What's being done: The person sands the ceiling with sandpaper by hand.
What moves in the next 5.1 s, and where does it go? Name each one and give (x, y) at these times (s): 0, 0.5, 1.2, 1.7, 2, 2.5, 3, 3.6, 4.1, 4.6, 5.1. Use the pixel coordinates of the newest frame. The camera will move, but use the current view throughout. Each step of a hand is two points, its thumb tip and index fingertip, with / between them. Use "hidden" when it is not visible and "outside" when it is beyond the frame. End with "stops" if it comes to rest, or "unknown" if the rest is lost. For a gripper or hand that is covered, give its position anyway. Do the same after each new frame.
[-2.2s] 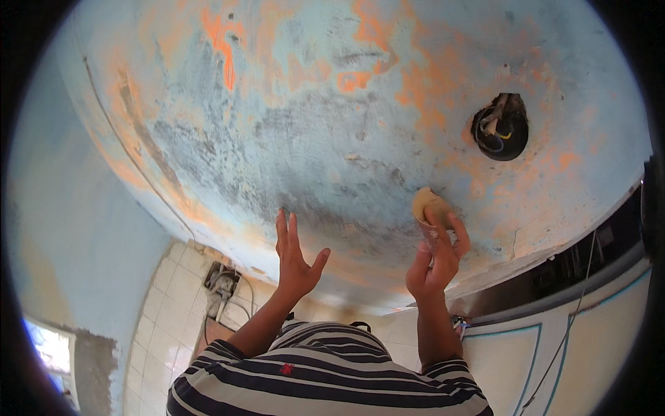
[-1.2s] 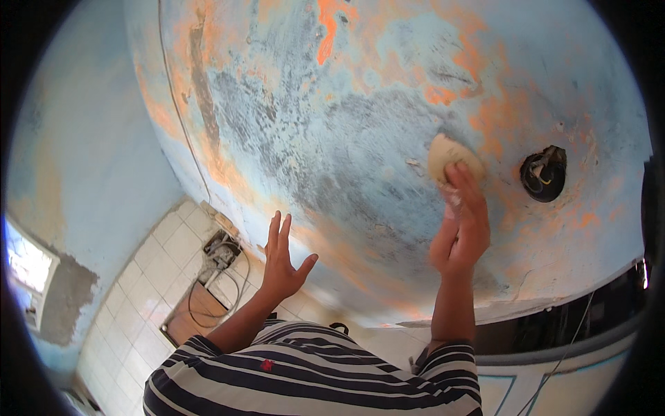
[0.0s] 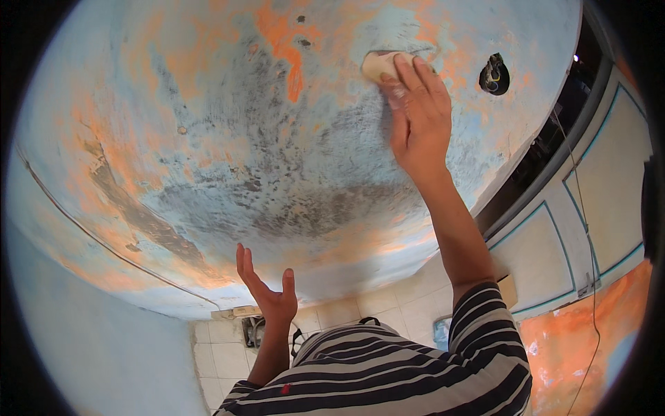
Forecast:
folded sheet of sandpaper: (387, 75) (367, 86) (357, 95) (383, 80) (370, 87) (393, 70) (353, 95) (361, 98) (355, 107) (355, 94) (394, 82)
left hand: (285, 272)/(247, 248) (276, 274)/(241, 252) (281, 270)/(248, 247) (280, 275)/(248, 251) (280, 275)/(247, 252) (300, 265)/(269, 241) (310, 217)/(273, 195) (338, 215)/(304, 201) (311, 225)/(274, 214) (218, 239)/(176, 237) (235, 232)/(186, 227)
right hand: (390, 100)/(376, 83) (384, 111)/(370, 97) (383, 113)/(371, 100) (393, 108)/(382, 88) (390, 110)/(378, 94) (393, 105)/(383, 101) (388, 107)/(378, 103) (389, 109)/(383, 107) (376, 116)/(376, 113) (383, 112)/(372, 111) (390, 113)/(382, 97)

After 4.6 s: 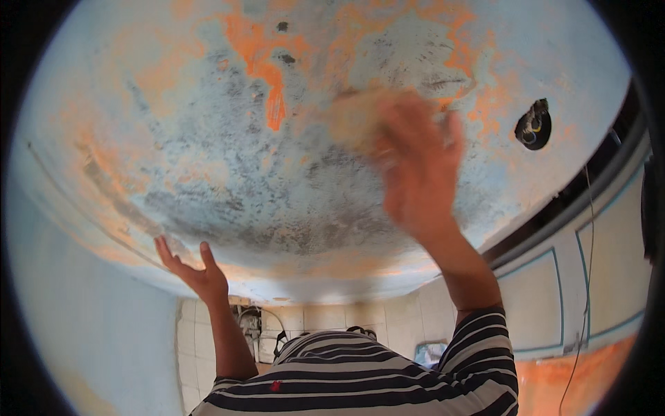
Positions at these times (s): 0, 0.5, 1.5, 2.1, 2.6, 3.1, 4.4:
folded sheet of sandpaper: (361, 121) (411, 115) (375, 120) (414, 122) (350, 124) (339, 135) (379, 122)
left hand: (203, 244)/(162, 236) (222, 239)/(175, 225) unknown
right hand: (390, 149)/(378, 145) (398, 153)/(392, 130) (377, 155)/(383, 124) (389, 151)/(393, 127) (364, 159)/(366, 124) (373, 161)/(379, 126) (381, 151)/(381, 139)

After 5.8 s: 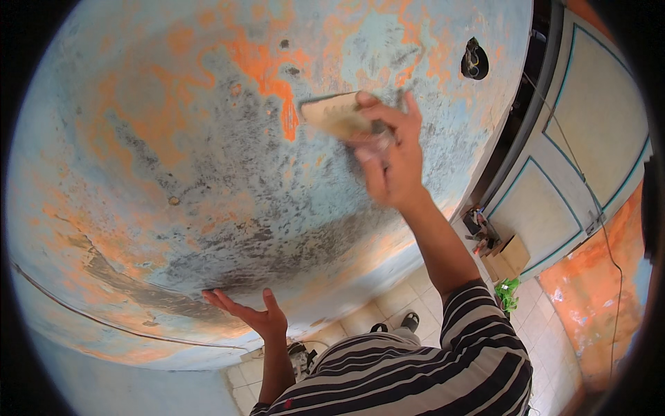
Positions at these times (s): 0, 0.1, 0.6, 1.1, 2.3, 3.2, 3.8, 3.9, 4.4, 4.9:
folded sheet of sandpaper: (343, 120) (389, 94) (385, 91) (376, 98) (349, 117) (356, 114) (369, 88) (363, 118) (357, 101) (393, 97)
left hand: (265, 288)/(214, 289) (265, 289)/(214, 290) (265, 287)/(214, 288) (267, 288)/(215, 289) (268, 288)/(217, 289) (319, 245)/(268, 244) (306, 223)/(257, 222) (308, 221)/(257, 222) (275, 234)/(220, 243) (234, 275)/(190, 283)
right hand: (364, 142)/(361, 125) (372, 131)/(370, 114) (376, 129)/(374, 107) (377, 132)/(374, 113) (372, 138)/(367, 124) (391, 123)/(380, 120) (394, 112)/(387, 110) (393, 119)/(386, 117) (386, 126)/(378, 120) (367, 134)/(365, 122)

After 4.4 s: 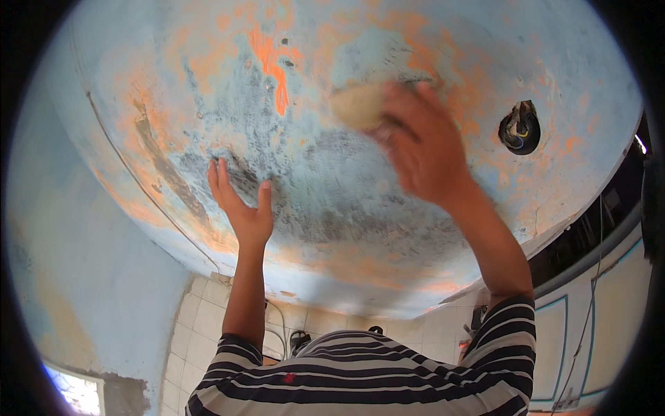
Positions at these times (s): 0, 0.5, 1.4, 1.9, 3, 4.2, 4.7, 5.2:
folded sheet of sandpaper: (363, 109) (395, 119) (363, 112) (387, 111) (389, 117) (525, 241) (498, 234) (533, 230)
left hand: (264, 181)/(221, 160) (229, 194)/(198, 178) (239, 203)/(209, 183) (240, 203)/(210, 183) (238, 209)/(209, 187) (344, 269)/(318, 239) (360, 268)/(339, 236) (349, 270)/(321, 242)
right hand: (382, 144)/(374, 134) (356, 141)/(359, 130) (354, 136)/(384, 109) (367, 131)/(386, 110) (376, 136)/(393, 116) (505, 241)/(521, 236) (492, 243)/(501, 229) (517, 225)/(536, 222)

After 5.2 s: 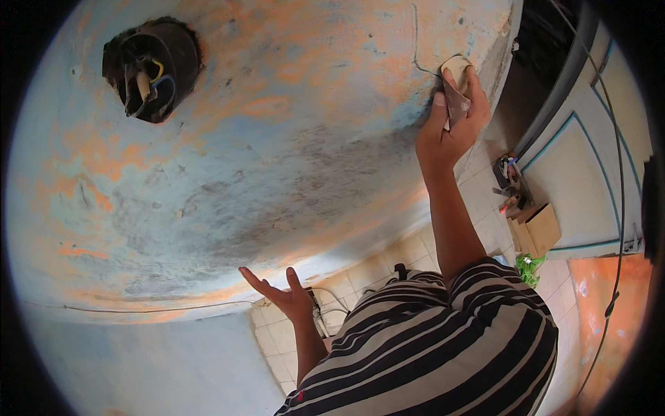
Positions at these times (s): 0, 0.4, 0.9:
folded sheet of sandpaper: (454, 88) (384, 109) (377, 110)
left hand: (288, 270)/(244, 268) (292, 268)/(246, 267) (250, 273)/(213, 279)
right hand: (423, 99)/(450, 74) (375, 134)/(364, 108) (363, 140)/(354, 121)

